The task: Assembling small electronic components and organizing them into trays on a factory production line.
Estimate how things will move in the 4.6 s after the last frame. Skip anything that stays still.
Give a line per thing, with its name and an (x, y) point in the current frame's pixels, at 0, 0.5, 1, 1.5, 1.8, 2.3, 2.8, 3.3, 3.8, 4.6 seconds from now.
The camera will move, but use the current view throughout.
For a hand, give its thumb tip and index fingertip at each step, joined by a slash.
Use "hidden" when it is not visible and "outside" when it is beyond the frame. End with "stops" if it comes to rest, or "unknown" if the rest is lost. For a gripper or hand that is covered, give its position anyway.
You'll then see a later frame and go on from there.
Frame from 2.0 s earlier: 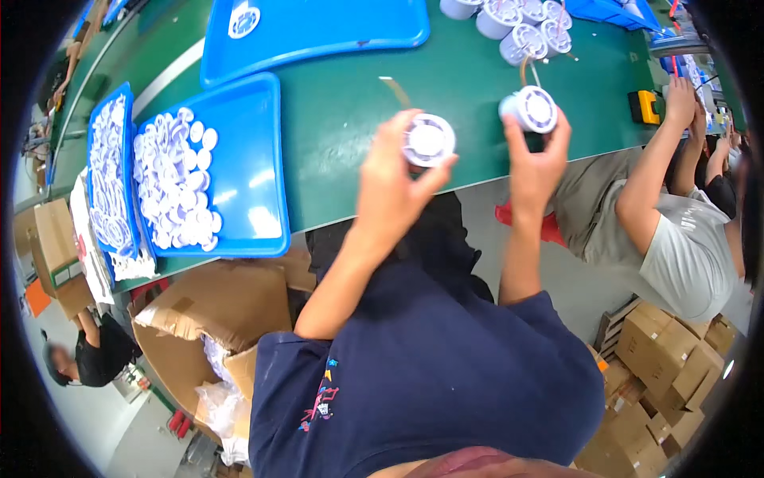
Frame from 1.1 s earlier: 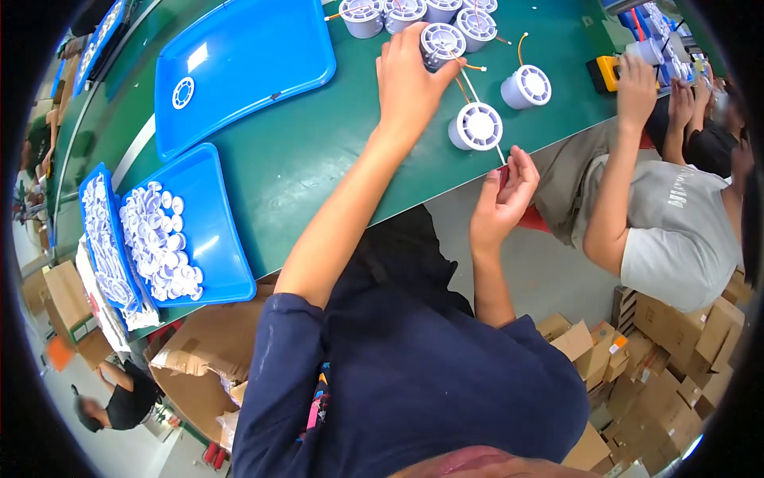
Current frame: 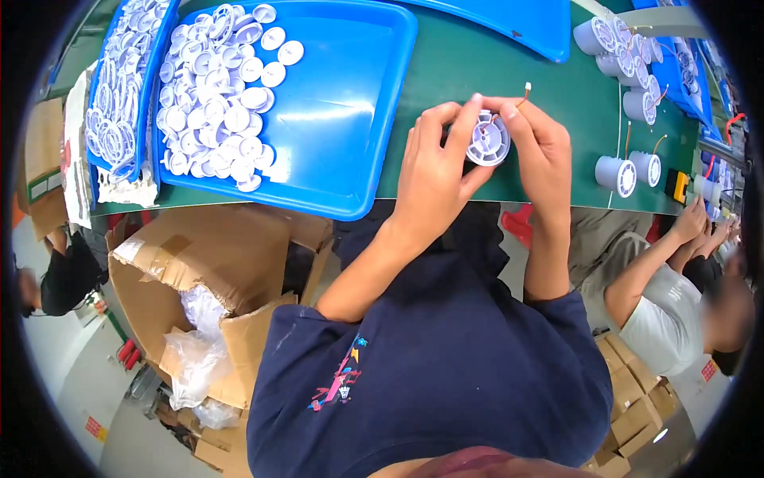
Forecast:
white cylindrical housing with wire: (486, 139) (493, 164) (482, 147) (479, 130) (489, 129) (472, 137) (479, 137) (465, 136) stops
small white round cap: (290, 53) (290, 53) (435, 68) (492, 128) (509, 126) (474, 136) (482, 136) (466, 135) stops
white spoked plastic ring: hidden hidden hidden hidden hidden hidden outside (510, 101) (508, 119) (470, 134)
left hand: (482, 163)/(478, 96) (490, 179)/(492, 130) (488, 170)/(471, 118) (484, 151)/(472, 100) (490, 155)/(479, 99) (471, 161)/(459, 107) (483, 161)/(465, 106) (467, 155)/(449, 106) stops
right hand: (505, 107)/(486, 104) (348, 76)/(318, 51) (441, 59)/(449, 56) (489, 141)/(492, 121) (507, 142)/(516, 119) (478, 91)/(480, 76) outside (510, 124)/(526, 85) (493, 140)/(511, 89) (444, 155)/(489, 115)

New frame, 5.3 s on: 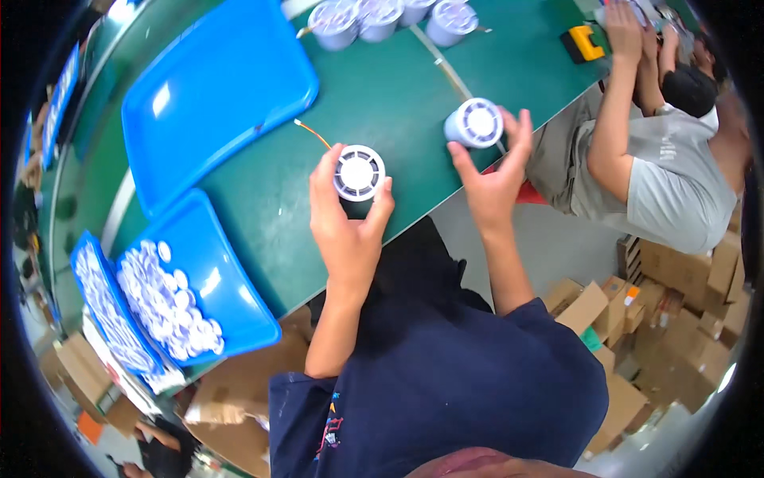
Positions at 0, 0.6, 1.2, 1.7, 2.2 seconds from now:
white cylindrical housing with wire: (475, 123) (538, 75) (547, 74) (547, 74) hidden
white cylindrical housing with wire: (358, 174) (497, 91) (508, 88) stops
small white round cap: (358, 172) (485, 88) (491, 70) hidden hidden
white spoked plastic ring: (358, 172) (485, 88) (491, 70) hidden hidden
left hand: (383, 182)/(335, 148) (500, 105)/(480, 65) (454, 148)/(407, 92) (414, 219)/(406, 203) (271, 449)/(272, 451)
right hand: (451, 146)/(524, 109) (498, 85)/(540, 72) (491, 124)/(538, 112) (533, 59)/(535, 43) (359, 247)/(353, 237)

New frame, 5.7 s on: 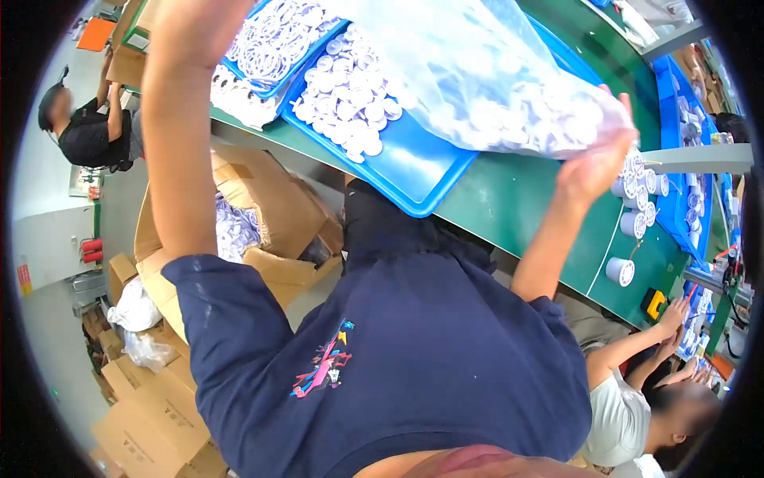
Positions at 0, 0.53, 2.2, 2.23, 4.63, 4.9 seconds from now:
clear plastic bag of white caps: (489, 78) (486, 85) (512, 105) (516, 106) (409, 50) (394, 43)
left hand: outside (358, 158)/(353, 163) (576, 28)/(574, 18) (558, 11)/(557, 3) (443, 182)/(383, 133) (436, 180)/(385, 130)
right hand: (634, 129)/(617, 92) (698, 80)/(665, 37) (607, 181)/(596, 173) (616, 180)/(604, 172) unknown

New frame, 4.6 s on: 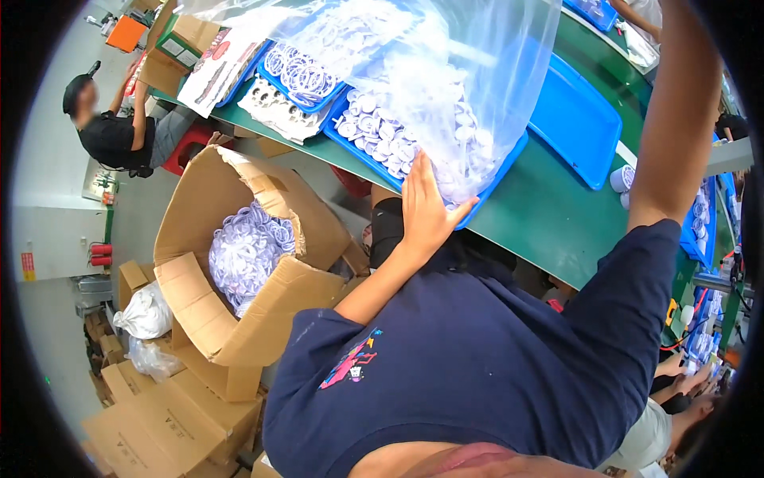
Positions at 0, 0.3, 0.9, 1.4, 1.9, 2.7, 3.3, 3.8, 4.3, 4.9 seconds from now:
clear plastic bag of white caps: (442, 78) (428, 70) (417, 36) outside outside (611, 44) (390, 47) (206, 282) (222, 270) (222, 270)
left hand: (472, 200)/(420, 152) (466, 198)/(422, 149) (473, 195)/(422, 145) outside outside unknown

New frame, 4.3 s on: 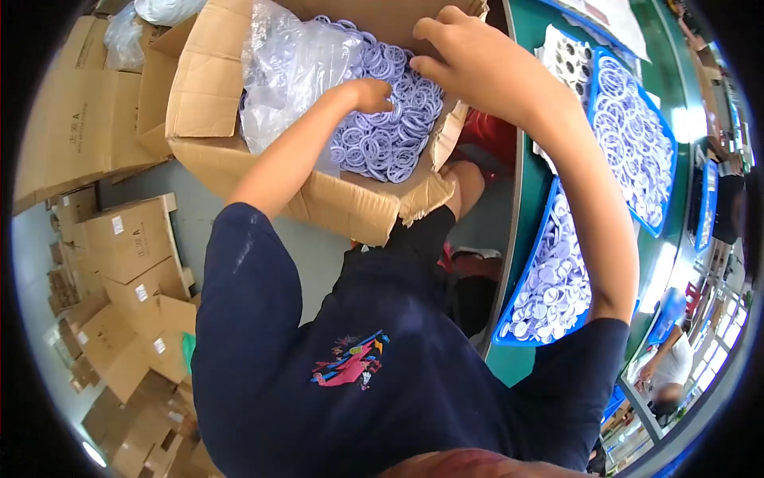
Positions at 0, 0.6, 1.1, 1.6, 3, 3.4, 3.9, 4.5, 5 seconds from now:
bunch of white plastic rings: hidden hidden (386, 152) (386, 168) (332, 95) (351, 34) (654, 281) (605, 333) (603, 328)
left hand: (395, 110)/(389, 97) (350, 166)/(356, 195) (358, 154)/(383, 180) (358, 156)/(382, 155) (275, 95)/(284, 90) (326, 41)/(326, 35) (668, 281)/(658, 231) (611, 328)/(610, 316) (616, 325)/(618, 302)
right hand: (426, 62)/(431, 40) (392, 80)/(409, 75) (380, 119)/(413, 111) (377, 138)/(399, 141) (361, 59)/(380, 62) (399, 13)/(428, 10) (680, 309)/(687, 297) (609, 348)/(607, 344) (584, 374)/(581, 374)

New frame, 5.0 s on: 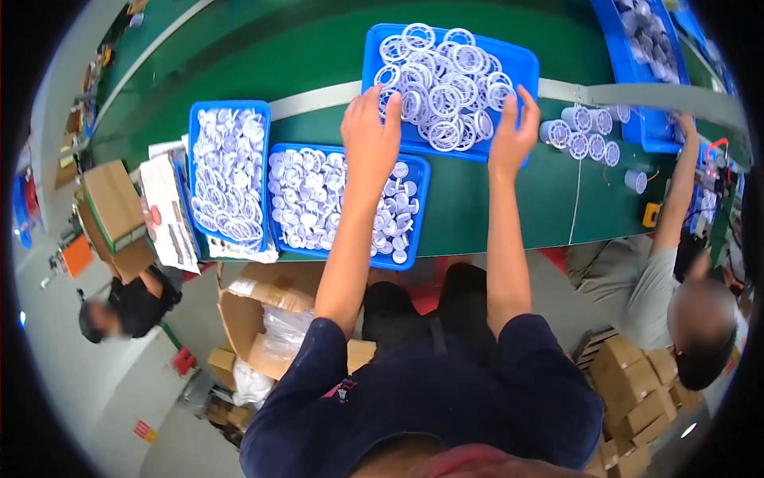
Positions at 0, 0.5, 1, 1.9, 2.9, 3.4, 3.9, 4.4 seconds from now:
bunch of white plastic rings: hidden hidden hidden (348, 260) (350, 236) (354, 261) (322, 278) (265, 328)
left hand: (393, 102)/(374, 90) (313, 307)/(318, 301) (364, 277)/(384, 283) (359, 271)/(381, 263) (374, 256)/(387, 264) (345, 278)/(348, 258) (322, 287)/(326, 273) (263, 344)/(271, 325)
right hand: (504, 98)/(513, 88) (257, 304)/(255, 306) (289, 269)/(276, 257) (311, 273)/(295, 256) (315, 269)/(305, 247) (330, 271)/(340, 249) (302, 282)/(310, 271) (265, 340)/(257, 321)

